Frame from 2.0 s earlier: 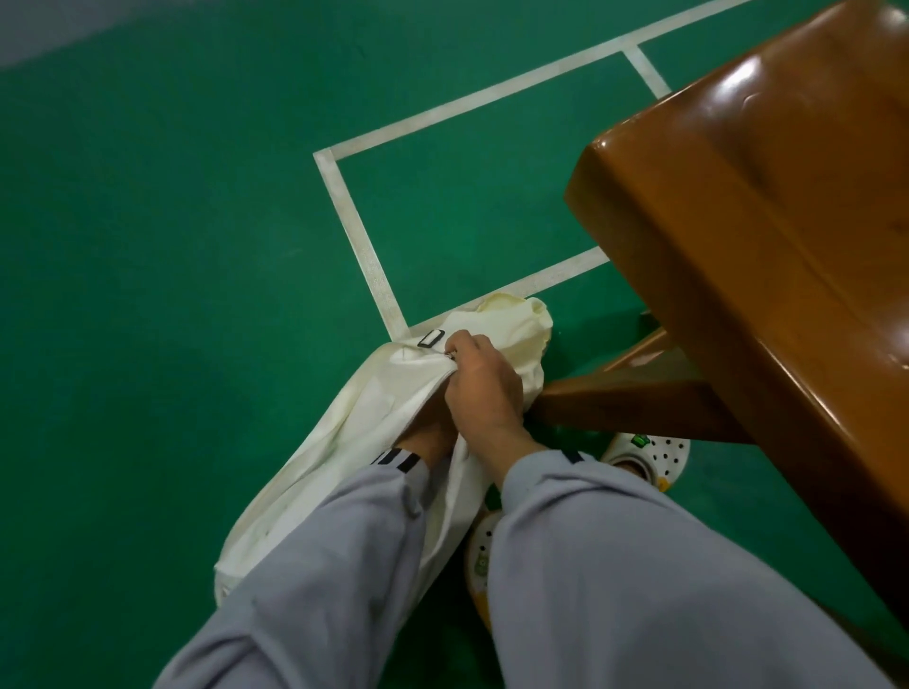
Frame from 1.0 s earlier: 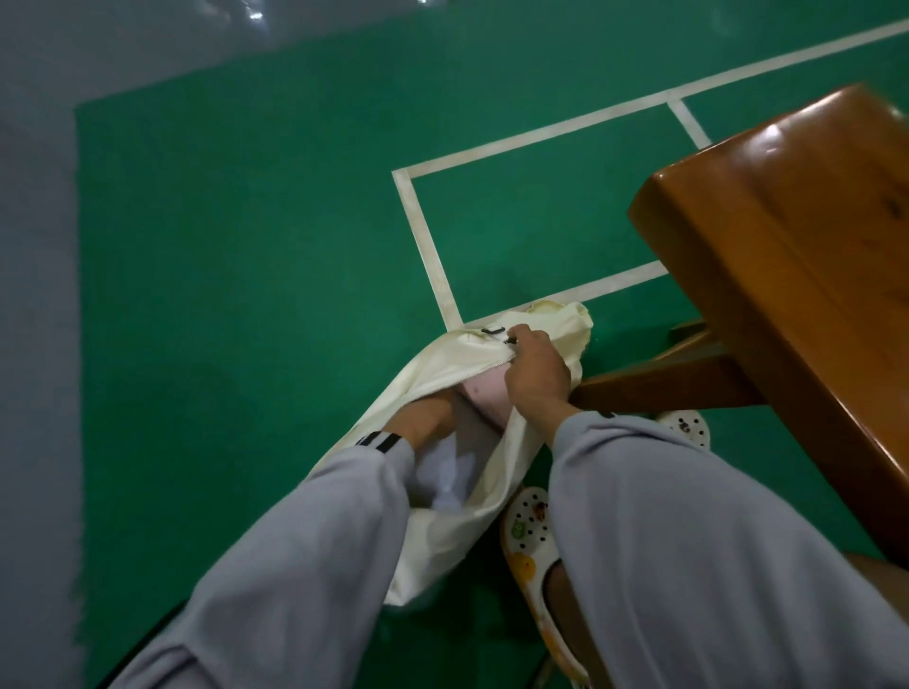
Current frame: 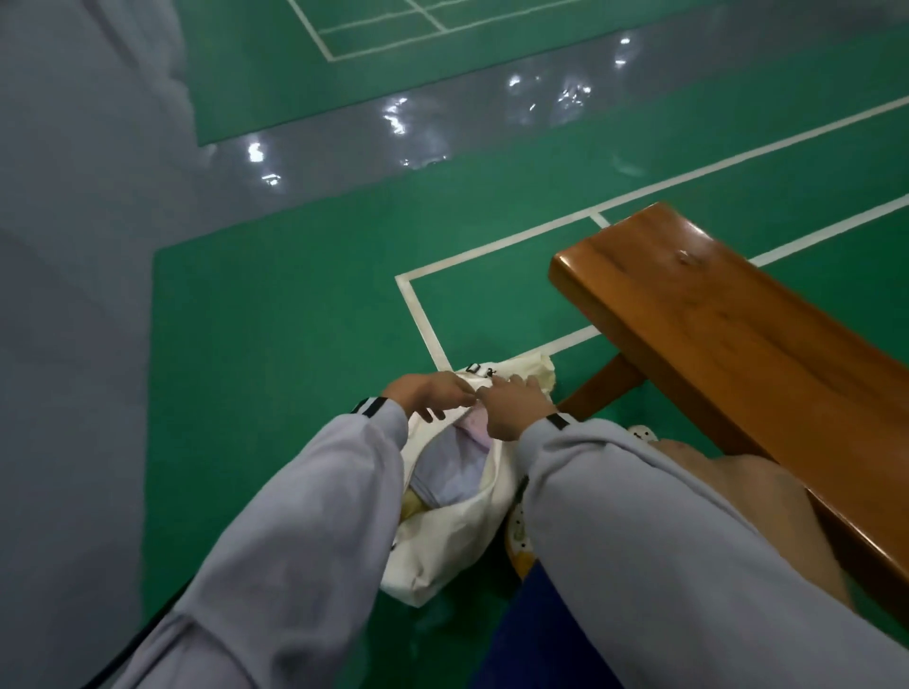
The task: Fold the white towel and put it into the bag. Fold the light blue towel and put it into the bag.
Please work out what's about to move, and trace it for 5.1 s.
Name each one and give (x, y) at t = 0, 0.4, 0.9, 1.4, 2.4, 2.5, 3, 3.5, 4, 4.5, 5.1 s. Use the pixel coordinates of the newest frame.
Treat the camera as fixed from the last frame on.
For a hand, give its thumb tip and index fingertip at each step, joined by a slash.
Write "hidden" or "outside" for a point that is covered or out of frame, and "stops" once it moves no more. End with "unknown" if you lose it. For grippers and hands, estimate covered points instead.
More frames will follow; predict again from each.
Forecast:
cream fabric bag: (454, 483) (823, 571) stops
left hand: (472, 399)/(475, 399) (588, 358)/(604, 358) outside outside outside outside outside outside outside outside outside
right hand: (490, 414)/(483, 395) (612, 396)/(606, 359) outside outside outside outside outside outside outside outside outside

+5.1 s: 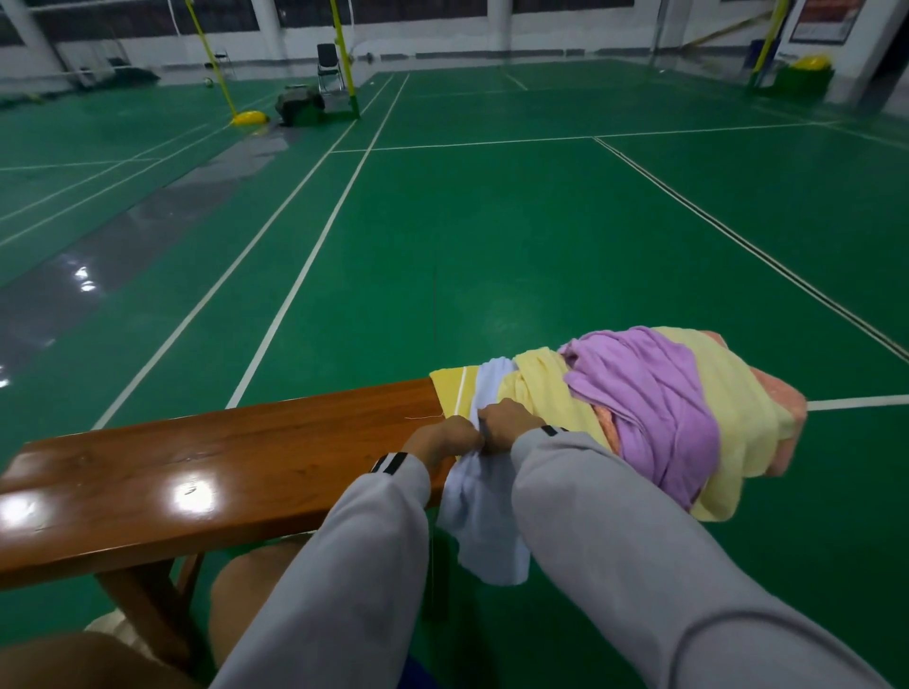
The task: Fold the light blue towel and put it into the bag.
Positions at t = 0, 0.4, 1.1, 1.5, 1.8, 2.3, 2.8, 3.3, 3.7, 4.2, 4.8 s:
light blue towel: (486, 477) (485, 478) (486, 477) (487, 479) (492, 474) (484, 458) (448, 359) (347, 322) (339, 264) (328, 295) (338, 292)
left hand: (477, 442)/(473, 442) (482, 444)/(478, 444) (484, 446)/(483, 448) (482, 445)/(476, 445) (482, 425)/(468, 427) (491, 385)/(480, 396) (437, 248)/(450, 240) (312, 173)/(326, 185) (247, 193)/(258, 210) (227, 199)/(220, 206) (222, 243)/(218, 252)
right hand: (479, 436)/(487, 427) (481, 433)/(489, 429) (479, 433)/(489, 427) (480, 434)/(487, 424) (495, 420)/(495, 418) (502, 393)/(500, 399) (476, 329)/(489, 354) (410, 208)/(404, 225) (423, 173)/(424, 181) (447, 191)/(472, 173) (456, 223)/(451, 229)

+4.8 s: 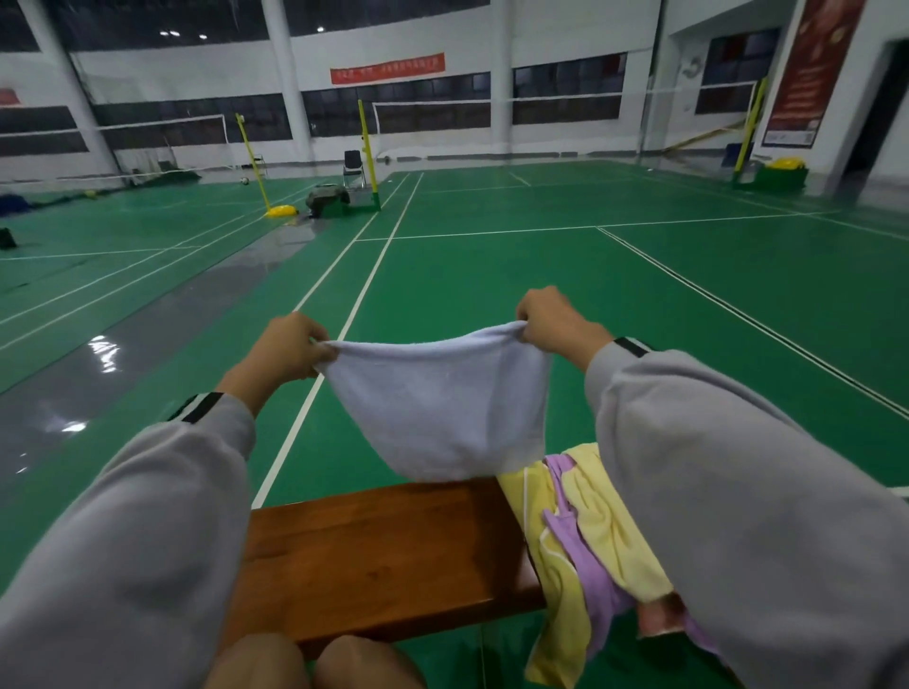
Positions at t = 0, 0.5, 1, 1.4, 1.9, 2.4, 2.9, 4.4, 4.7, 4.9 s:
light blue towel: (447, 401) (427, 417) (429, 408) (419, 411) (428, 400) (431, 374) (414, 390) (432, 586) (422, 562) (401, 549)
left hand: (328, 351)/(323, 359) (299, 332)/(306, 323) (302, 360)/(306, 369) (283, 354)/(291, 350) (295, 353)/(300, 354) (326, 319)/(324, 327) (296, 335)/(298, 336) (376, 599)/(353, 595) (357, 523)/(352, 531) (340, 521)/(311, 515)
right hand: (537, 332)/(534, 338) (491, 317)/(495, 321) (533, 310)/(522, 320) (532, 321)/(521, 325) (537, 327)/(533, 326) (522, 307)/(523, 310) (516, 322)/(516, 315) (488, 552)/(511, 540) (491, 519)/(496, 520) (485, 525)/(491, 519)

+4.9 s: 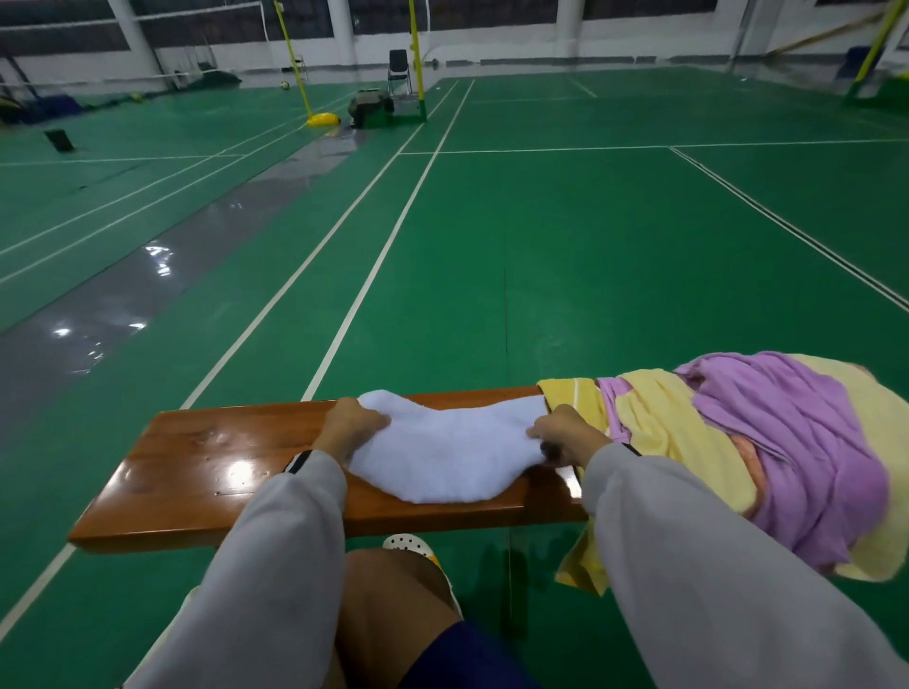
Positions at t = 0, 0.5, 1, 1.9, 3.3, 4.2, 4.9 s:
light blue towel: (447, 449) (503, 451) (512, 458) (506, 447) stops
yellow towel with white trim: (575, 419) (575, 419) (575, 419) (646, 400) (782, 309) (658, 241) (662, 145)
left hand: (387, 417)/(359, 410) (499, 390)/(492, 395) (503, 409)/(504, 406) (557, 415)/(561, 407) (555, 269)/(542, 251) (496, 183)/(450, 209) (461, 171)/(457, 184)
right hand: (533, 436)/(540, 431) (542, 454)/(553, 447) (559, 413)/(566, 410) (578, 425)/(577, 415) (646, 255)/(616, 275) (686, 202)/(697, 214) (703, 197)/(696, 198)

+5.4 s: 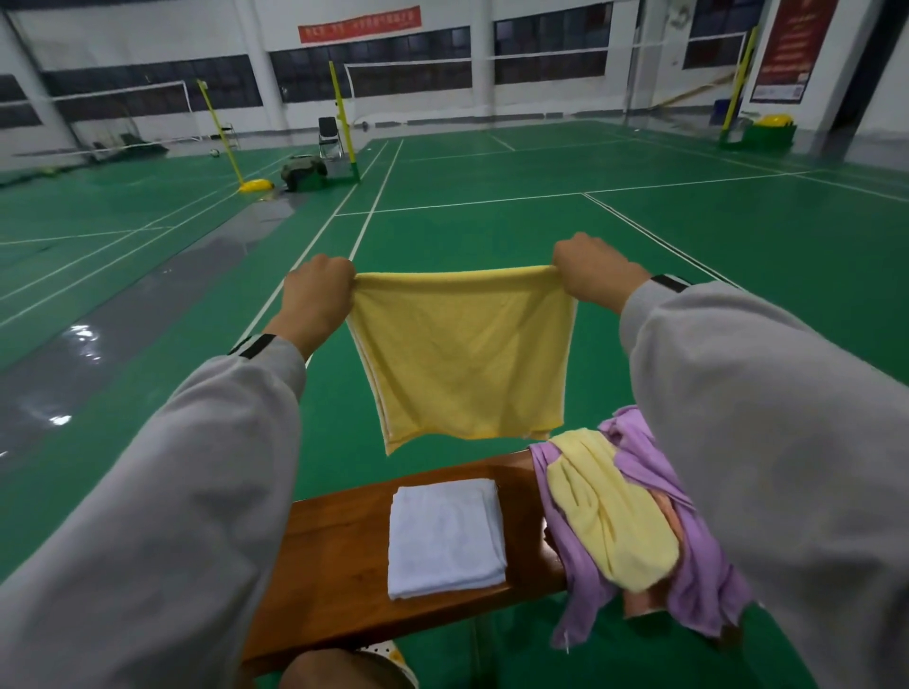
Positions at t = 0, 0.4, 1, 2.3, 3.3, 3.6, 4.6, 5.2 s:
yellow towel with white trim: (463, 355) (454, 370) (376, 378) (304, 602) (309, 564) (308, 563) (312, 561) (316, 562)
left hand: (333, 289)/(337, 294) (322, 303)/(332, 306) (232, 319)/(243, 320) (173, 644)/(168, 656) (228, 591)/(197, 590) (238, 587)/(194, 582) (236, 580)/(205, 572) (241, 579)/(205, 575)
right hand: (583, 262)/(575, 272) (567, 305)/(564, 294) (466, 304)/(475, 305) (389, 543)/(409, 542) (371, 515)/(395, 502) (382, 514)/(398, 501) (389, 515)/(397, 512) (390, 514)/(396, 511)

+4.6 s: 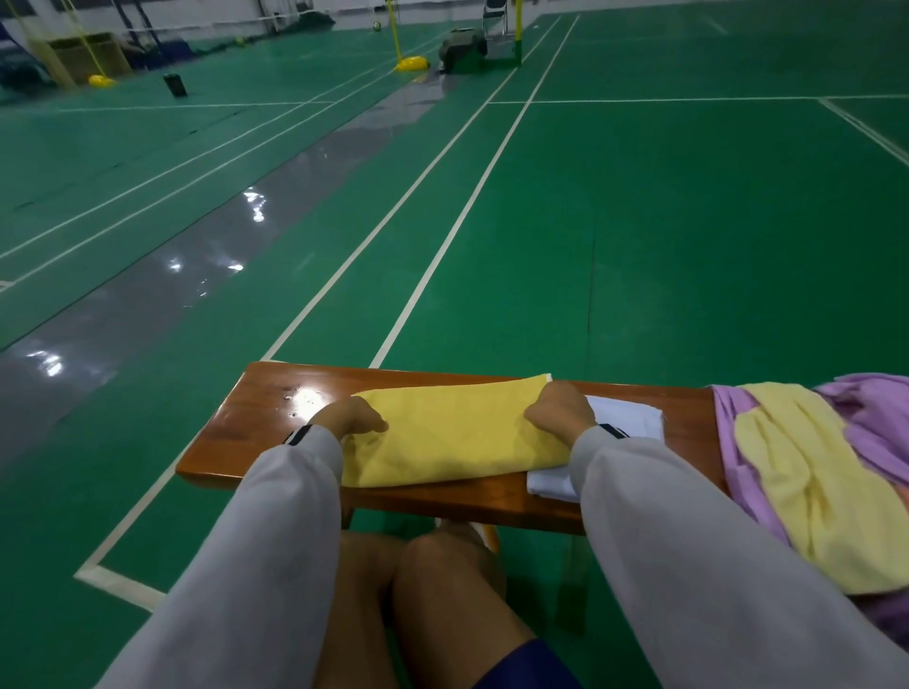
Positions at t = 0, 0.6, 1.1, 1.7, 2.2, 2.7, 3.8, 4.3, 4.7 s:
yellow towel with white trim: (454, 432) (458, 434) (441, 426) (404, 430) (412, 428) (398, 433) (401, 430) (411, 419) (553, 391)
left hand: (388, 426)/(361, 411) (393, 427)/(361, 414) (400, 400)/(370, 389) (358, 371)/(385, 411) (396, 407)/(357, 397) (358, 438)/(352, 444) (391, 416)/(387, 395) (405, 393)/(386, 398) (529, 370)/(510, 378)
right hand: (536, 413)/(543, 412) (538, 412)/(546, 411) (486, 387)/(508, 372) (371, 413)/(372, 407) (443, 410)/(472, 405) (457, 377)/(450, 375) (402, 415)/(416, 383) (413, 399)/(443, 401) (568, 370)/(591, 368)

